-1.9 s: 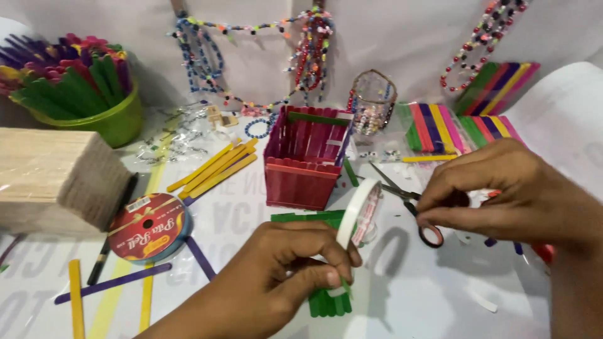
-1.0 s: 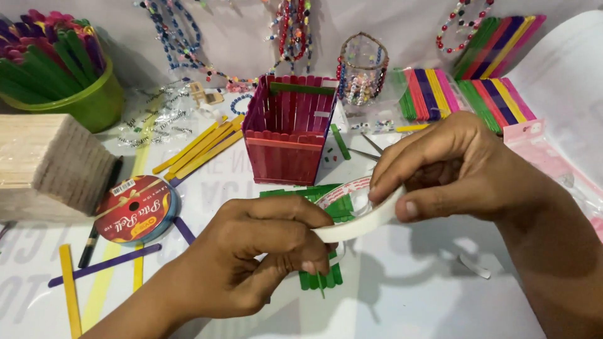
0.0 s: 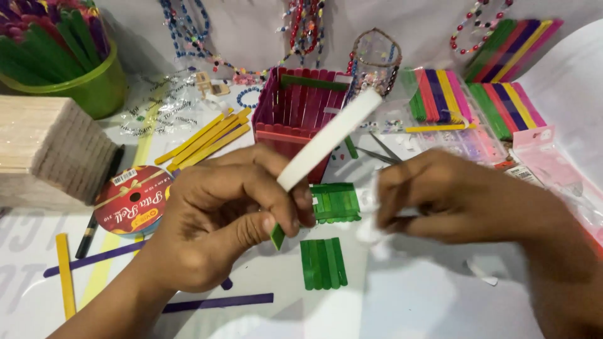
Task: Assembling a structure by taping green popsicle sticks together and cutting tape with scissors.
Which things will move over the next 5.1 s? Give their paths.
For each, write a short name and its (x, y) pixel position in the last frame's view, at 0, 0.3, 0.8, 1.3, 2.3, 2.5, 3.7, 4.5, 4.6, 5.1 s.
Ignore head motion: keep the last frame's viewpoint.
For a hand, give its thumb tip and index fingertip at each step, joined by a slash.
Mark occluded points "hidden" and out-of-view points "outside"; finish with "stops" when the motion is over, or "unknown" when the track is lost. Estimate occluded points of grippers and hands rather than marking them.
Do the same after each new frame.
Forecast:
white tape roll: (329, 138) (367, 193) (345, 212) (347, 204) (350, 218) (349, 213) (349, 239) (308, 179) (302, 181) (298, 182)
short green popsicle stick piece: (278, 236) (306, 278) hidden hidden hidden hidden (331, 271) (361, 259) (357, 253) (362, 251)
left hand: (280, 219)/(293, 230) (310, 258)/(316, 267) (338, 280)/(338, 281) (316, 283)/(325, 276) (318, 275)/(319, 277) (330, 280)/(331, 280) (335, 268)/(326, 275) (335, 241)/(356, 237) (330, 243)/(354, 233) (330, 243)/(352, 237)
right hand: (385, 235)/(380, 237) (450, 146)/(451, 101) (352, 240)/(354, 227) (368, 226)/(357, 216) (391, 239)/(375, 225) (381, 234)/(369, 224) (363, 270)/(387, 274) (343, 212)/(365, 177) (348, 207)/(366, 181) (347, 203)/(348, 177)

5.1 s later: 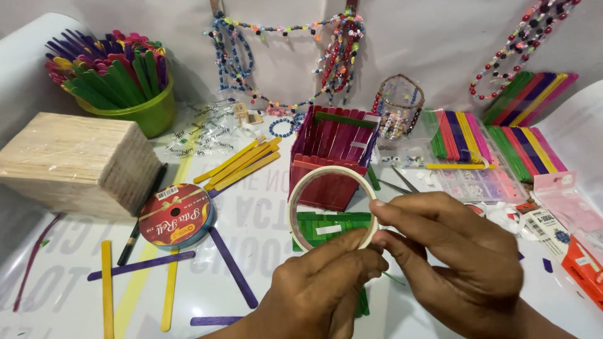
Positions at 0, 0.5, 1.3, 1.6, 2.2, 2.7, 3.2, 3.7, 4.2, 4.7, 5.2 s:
white tape roll: (334, 210) (337, 212) (339, 216) (334, 204) (334, 204) (348, 211) (401, 249) (453, 294) (445, 300) (383, 264) (400, 255)
short green popsicle stick piece: (392, 278) (395, 281) (395, 290) (390, 273) (389, 274) (392, 279) (363, 292) (390, 308) (409, 334) (371, 242) (377, 248)
left hand: (363, 268)/(382, 264) (362, 268)/(382, 267) (356, 274)/(385, 272) (354, 260)/(380, 256) (354, 262)/(381, 258) (376, 265)/(388, 265) (374, 284)/(377, 288) (385, 291)/(393, 297) (403, 322)/(412, 322) (363, 249)/(370, 236) (370, 256)/(376, 246)
right hand: (376, 233)/(379, 209) (375, 233)/(377, 203) (390, 230)/(378, 217) (377, 228)/(391, 195) (372, 231)/(385, 214) (397, 263)/(401, 253) (414, 251)/(395, 223) (431, 265)/(405, 242) (417, 271)/(431, 257) (400, 306)/(367, 206) (393, 278)/(362, 238)

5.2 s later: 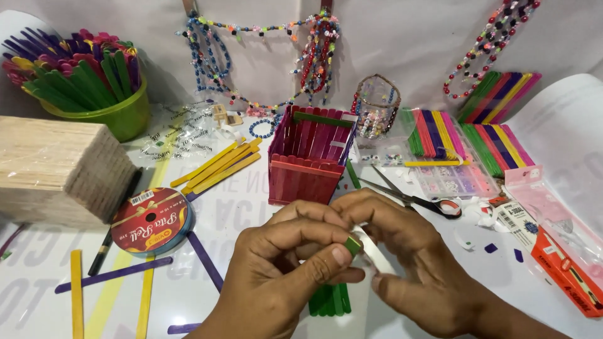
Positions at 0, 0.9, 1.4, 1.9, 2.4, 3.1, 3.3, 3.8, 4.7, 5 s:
white tape roll: (373, 252) (388, 226) (376, 229) (397, 234) (409, 239) (409, 244) (408, 250) stops
short green popsicle stick piece: (351, 247) (324, 212) (347, 231) (354, 246) (360, 256) (365, 239) stops
left hand: (345, 255)/(350, 245) (321, 221)/(320, 210) (345, 247)/(343, 232) (351, 266)/(359, 234) (343, 260)/(359, 255) (346, 254)/(360, 239) (344, 253)/(357, 235) (350, 259)/(363, 242) (351, 265)/(363, 244) (348, 263)/(361, 244)
right hand: (366, 276)/(336, 238) (362, 239)/(362, 220) (362, 239)/(355, 234) (367, 243)/(363, 238) (378, 253)/(381, 245) (375, 255)/(371, 256) (369, 262)/(364, 266) (370, 260)/(367, 263) (366, 251)/(371, 259) (364, 251)/(371, 257)

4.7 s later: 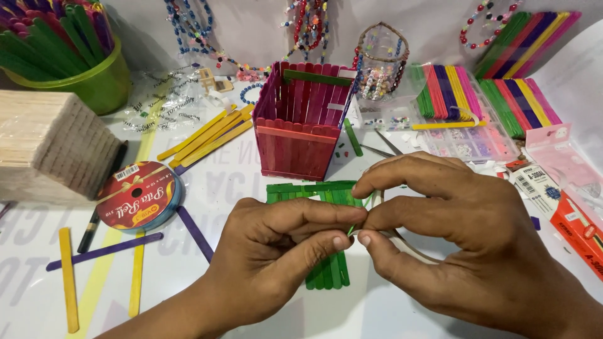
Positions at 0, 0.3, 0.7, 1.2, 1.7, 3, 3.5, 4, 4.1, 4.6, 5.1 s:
white tape roll: (413, 226) (411, 223) (411, 224) (413, 216) (410, 223) (413, 211) (413, 214) (410, 226) (411, 226) (364, 257) (388, 248)
short green popsicle stick piece: (362, 215) (361, 213) (361, 205) (369, 198) (359, 204) (349, 205) (351, 214) (347, 234) (353, 231) (358, 223) (362, 241)
left hand: (345, 242)/(359, 218) (343, 240)/(358, 217) (342, 241)/(352, 215) (347, 248)/(354, 214) (331, 224)/(335, 205) (320, 210)/(325, 202) (327, 216)/(332, 218) (351, 246)/(347, 234) (350, 241)/(348, 251) (343, 230)/(350, 248) (372, 255)/(384, 253)
right hand: (362, 226)/(368, 235) (360, 226)/(367, 233) (357, 224)/(363, 227) (355, 219)/(363, 220) (360, 232)/(356, 213) (375, 210)/(365, 196) (374, 210)/(372, 212) (375, 232)/(372, 233) (373, 231)/(374, 229) (376, 225)/(408, 240) (408, 240)/(420, 249)

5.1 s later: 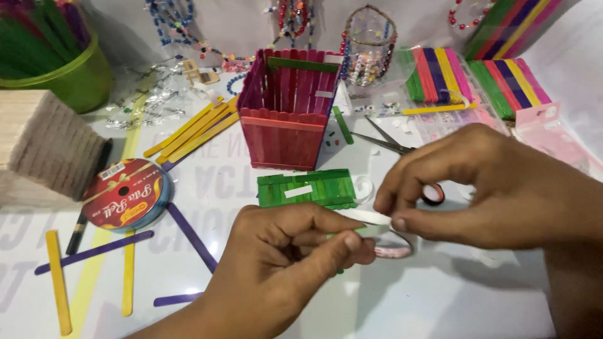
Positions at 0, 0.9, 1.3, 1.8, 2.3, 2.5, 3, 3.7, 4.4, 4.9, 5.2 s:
white tape roll: (375, 234) (396, 207) (390, 244) (415, 239) (416, 223) (413, 229) stops
short green popsicle stick piece: (347, 229) (368, 216) (382, 227) (383, 239) (372, 272) (379, 287) (383, 298) (386, 280) (395, 272) (395, 281) (393, 277)
black-handled scissors: (401, 151) (401, 151) (401, 151) (401, 151) (405, 152) (406, 152) (420, 157) (534, 268) (505, 298) (484, 294) (483, 294)
left hand: (355, 242)/(370, 239) (364, 225)/(378, 207) (376, 237)/(391, 221) (385, 242)/(381, 249) (386, 250)/(379, 229) (397, 274)/(399, 246) (403, 306)/(412, 272) (396, 297)/(409, 241) (403, 296)/(416, 241) (406, 299)/(416, 262) (405, 297)/(412, 262)
right hand: (394, 226)/(406, 233) (409, 214)/(402, 128) (413, 228)/(411, 225) (386, 241)/(394, 235) (437, 198)/(457, 179) (436, 193)/(445, 164) (461, 178)/(454, 167) outside/(524, 285) outside/(515, 315) outside/(501, 314) outside/(481, 307)

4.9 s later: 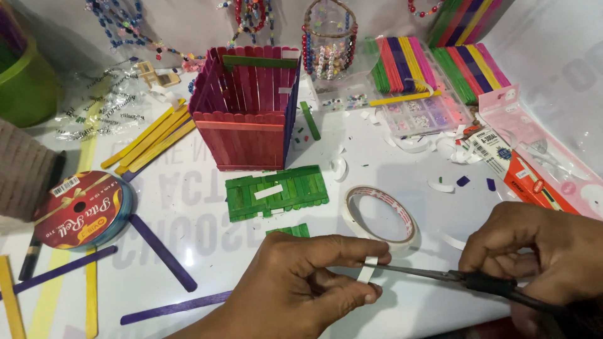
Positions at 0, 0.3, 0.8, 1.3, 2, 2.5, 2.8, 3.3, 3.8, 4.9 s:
white tape roll: (379, 217) (379, 217) (379, 217) (379, 217) (379, 217) (379, 217) (379, 217) (396, 196) (392, 202) hidden
short green popsicle stick piece: (366, 275) (364, 271) (373, 286) (373, 289) (375, 291) (372, 302) (369, 308) (360, 306) (300, 203) (279, 171)
black-handled scissors: (457, 277) (452, 278) (442, 287) (429, 289) (451, 282) (422, 167) (424, 174) (448, 195) stops
left hand: (376, 292)/(385, 254) (376, 291)/(382, 254) (385, 307)/(394, 274) (385, 312)/(393, 279) (384, 315)/(394, 255) (382, 329)/(395, 263) (378, 335)/(391, 268) (372, 331)/(388, 257) (307, 211)/(300, 128) (268, 162)/(274, 186)
right hand: (513, 338)/(474, 294) (510, 338)/(453, 290) (504, 330)/(455, 304) outside/(451, 312) (512, 296)/(466, 288) (439, 210)/(453, 175) (466, 208)/(452, 183) (410, 231)/(416, 229) (326, 214)/(309, 179) (286, 170)/(294, 172)

